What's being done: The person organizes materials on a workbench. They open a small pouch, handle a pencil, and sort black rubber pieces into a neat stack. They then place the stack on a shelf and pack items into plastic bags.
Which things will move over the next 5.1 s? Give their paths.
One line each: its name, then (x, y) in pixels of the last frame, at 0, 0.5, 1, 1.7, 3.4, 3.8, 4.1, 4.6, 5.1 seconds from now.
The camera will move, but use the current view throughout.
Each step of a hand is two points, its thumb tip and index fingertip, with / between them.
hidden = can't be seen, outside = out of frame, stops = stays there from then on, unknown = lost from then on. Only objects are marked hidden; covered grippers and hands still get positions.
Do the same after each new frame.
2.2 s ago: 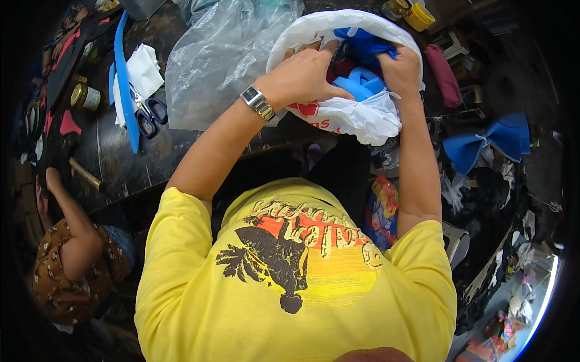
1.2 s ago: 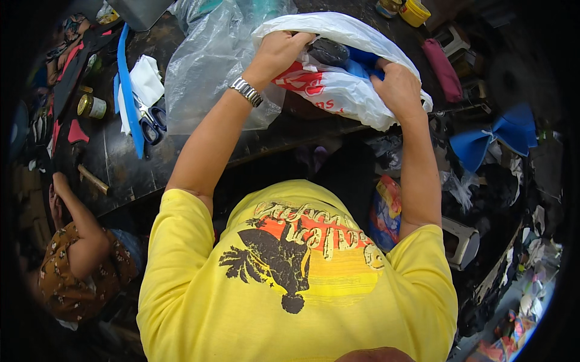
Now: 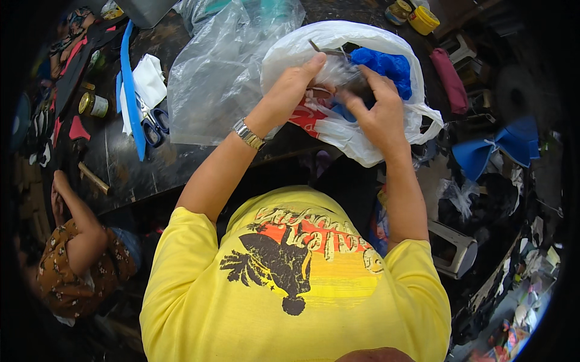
white plastic shopping bag with red print: (344, 91) (344, 91) (344, 91) (343, 85) (347, 200) (346, 209) (366, 194) hidden hidden
small clear packet of black pieces: (341, 76) (359, 86) (356, 89) (370, 58) hidden hidden hidden hidden hidden
left hand: (321, 62)/(332, 74) (343, 86)/(342, 75) (325, 73)/(329, 70) (338, 111)/(329, 83) (347, 224)/(368, 185) (359, 222)/(343, 216) (350, 166)/(359, 143) (332, 139)/(341, 112) (326, 156)/(338, 146)
right hand: (345, 94)/(358, 70) (384, 77)/(368, 70) (383, 83)/(375, 70) (365, 68)/(383, 39) (346, 210)/(341, 180) (344, 235)/(358, 193) (382, 189)/(380, 180) (384, 130)/(378, 127) (360, 155)/(360, 155)

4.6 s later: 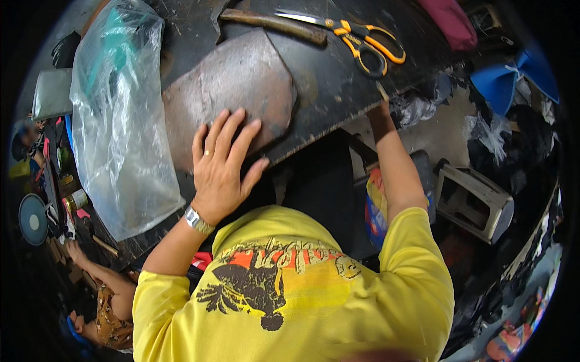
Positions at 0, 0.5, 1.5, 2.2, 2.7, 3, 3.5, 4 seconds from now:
large clear plastic bag: (122, 118) (122, 118) (122, 118) (122, 118) (122, 118) (129, 108) (128, 72) (134, 72)
orange-handled scissors: (352, 34) (352, 34) (309, 55) (346, 40) (166, 273) stops
wooden-handled cobbler's hammer: (267, 24) (267, 24) (267, 24) (267, 24) (284, 1) (177, 146) stops
left hand: (259, 160)/(253, 124) (256, 188)/(264, 173) (268, 149)/(270, 145) (267, 143)/(269, 141) (145, 208)/(125, 214) (137, 184)/(112, 171) (97, 155)/(77, 144) (40, 228)/(23, 206)
right hand: (371, 84)/(365, 80) (357, 115)/(359, 114) (351, 31)/(348, 20) (342, 6)/outside outside (180, 139)/(137, 116) outside/(106, 3) (144, 97)/(136, 77)

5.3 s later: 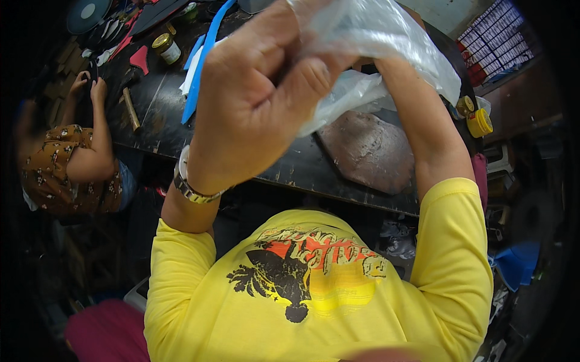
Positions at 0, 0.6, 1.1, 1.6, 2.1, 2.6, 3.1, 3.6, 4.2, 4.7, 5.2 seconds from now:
large clear plastic bag: (372, 50) (367, 67) (383, 77) (391, 95) (390, 102) (389, 96) (385, 92) (405, 118) (384, 138) (379, 119) (356, 89)
teal and black strap pieces: hidden hidden hidden hidden hidden hidden hidden (377, 113) (458, 177) stops
teal and black strap pieces: hidden hidden hidden hidden hidden hidden hidden hidden (367, 93) (341, 67) (336, 72)
left hand: (328, 58)/outside (338, 92)/(299, 10) (340, 82)/(286, 12) (343, 127)/(310, 37) (343, 144)/(320, 51) (351, 150)/(352, 59) (346, 126)/(309, 39) (346, 131)/(344, 44) (343, 131)/(311, 41) (330, 121)/(310, 26) (321, 120)/(310, 34)

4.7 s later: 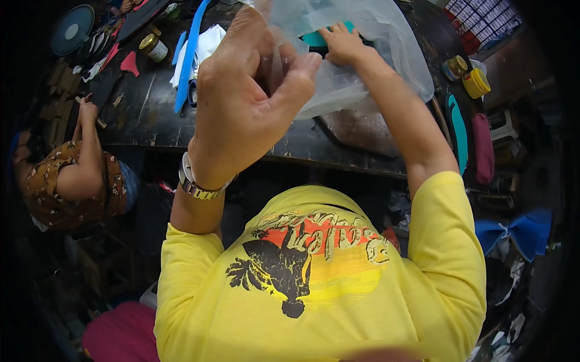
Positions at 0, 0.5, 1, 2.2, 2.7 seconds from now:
large clear plastic bag: (349, 54) (320, 32) (326, 40) (340, 46) (339, 44)
teal and black strap pieces: (324, 38) (322, 46) (318, 40) (461, 124) (461, 124)
left hand: (303, 68)/outside (294, 70)/outside (297, 66)/outside (317, 73)/outside (311, 46)/outside
right hand: (328, 47)/(316, 22) (299, 42)/(308, 20) (299, 42)/(305, 24) (387, 119)/(375, 106) (340, 41)/(346, 36)

